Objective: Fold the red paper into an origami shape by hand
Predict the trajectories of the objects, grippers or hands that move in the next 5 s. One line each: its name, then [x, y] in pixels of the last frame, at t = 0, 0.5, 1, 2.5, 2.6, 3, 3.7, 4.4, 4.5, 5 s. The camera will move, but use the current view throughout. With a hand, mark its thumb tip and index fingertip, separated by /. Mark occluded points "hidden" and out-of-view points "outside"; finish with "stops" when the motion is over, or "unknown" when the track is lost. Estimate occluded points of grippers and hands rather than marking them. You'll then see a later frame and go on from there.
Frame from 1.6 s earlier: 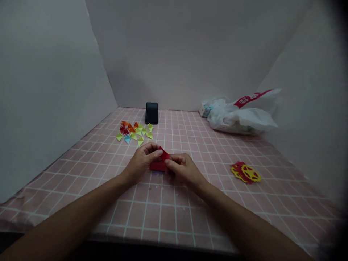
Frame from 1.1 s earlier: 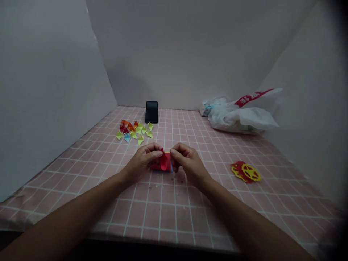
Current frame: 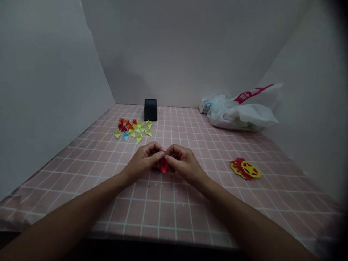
red origami paper: [164, 163] [163, 162] [163, 159] [166, 151] [166, 151] [164, 156] [164, 158] stops
right hand: [163, 156]/[166, 160] [162, 157]/[166, 156] [160, 159]/[166, 157] [165, 152]/[168, 149] [165, 152]/[167, 149] [163, 154]/[166, 151] [163, 151]/[163, 155] stops

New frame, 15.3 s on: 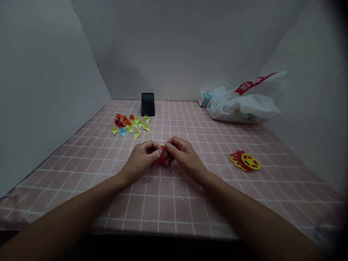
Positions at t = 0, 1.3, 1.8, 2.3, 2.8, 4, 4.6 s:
red origami paper: [162, 156] [158, 155] [159, 155] [158, 156] [159, 160] [159, 143] [160, 146]
left hand: [163, 151]/[161, 156] [164, 146]/[162, 152] [163, 146]/[162, 154] [164, 147]/[162, 153] [165, 150]/[161, 156] [158, 142]/[154, 137] [162, 147]/[157, 138]
right hand: [164, 144]/[166, 151] [161, 150]/[164, 150] [161, 151]/[165, 151] [162, 151]/[165, 152] [162, 148]/[165, 152] [165, 143]/[168, 149] [162, 145]/[166, 148]

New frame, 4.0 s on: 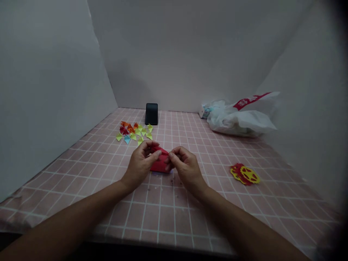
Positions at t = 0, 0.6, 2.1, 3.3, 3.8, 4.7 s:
red origami paper: [162, 152] [163, 155] [166, 159] [165, 159] [169, 155] [167, 154]
left hand: [161, 151]/[157, 146] [165, 156]/[161, 147] [165, 156]/[164, 156] [165, 157]/[164, 157] stops

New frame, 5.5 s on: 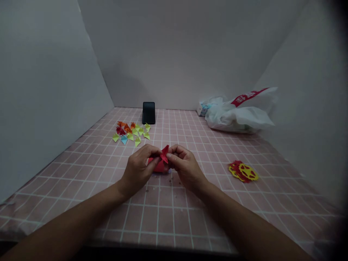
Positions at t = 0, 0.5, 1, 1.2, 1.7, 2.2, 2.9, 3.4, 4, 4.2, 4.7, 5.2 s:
left hand: [158, 157]/[161, 156] [158, 156]/[160, 155] [161, 158]/[161, 157] [162, 159]/[161, 157] [160, 156]/[159, 155] [165, 160]/[160, 155] [164, 159]/[162, 157] [164, 157]/[160, 161] [164, 157]/[163, 162] [163, 156]/[162, 163] [160, 153]/[159, 158] [163, 155]/[160, 161]
right hand: [165, 155]/[169, 155] [164, 154]/[167, 154] [162, 157]/[165, 156] [161, 159]/[163, 157] [165, 159]/[166, 159] [163, 155]/[166, 154] [168, 150]/[173, 156] [169, 150]/[173, 156] [166, 154]/[168, 160] stops

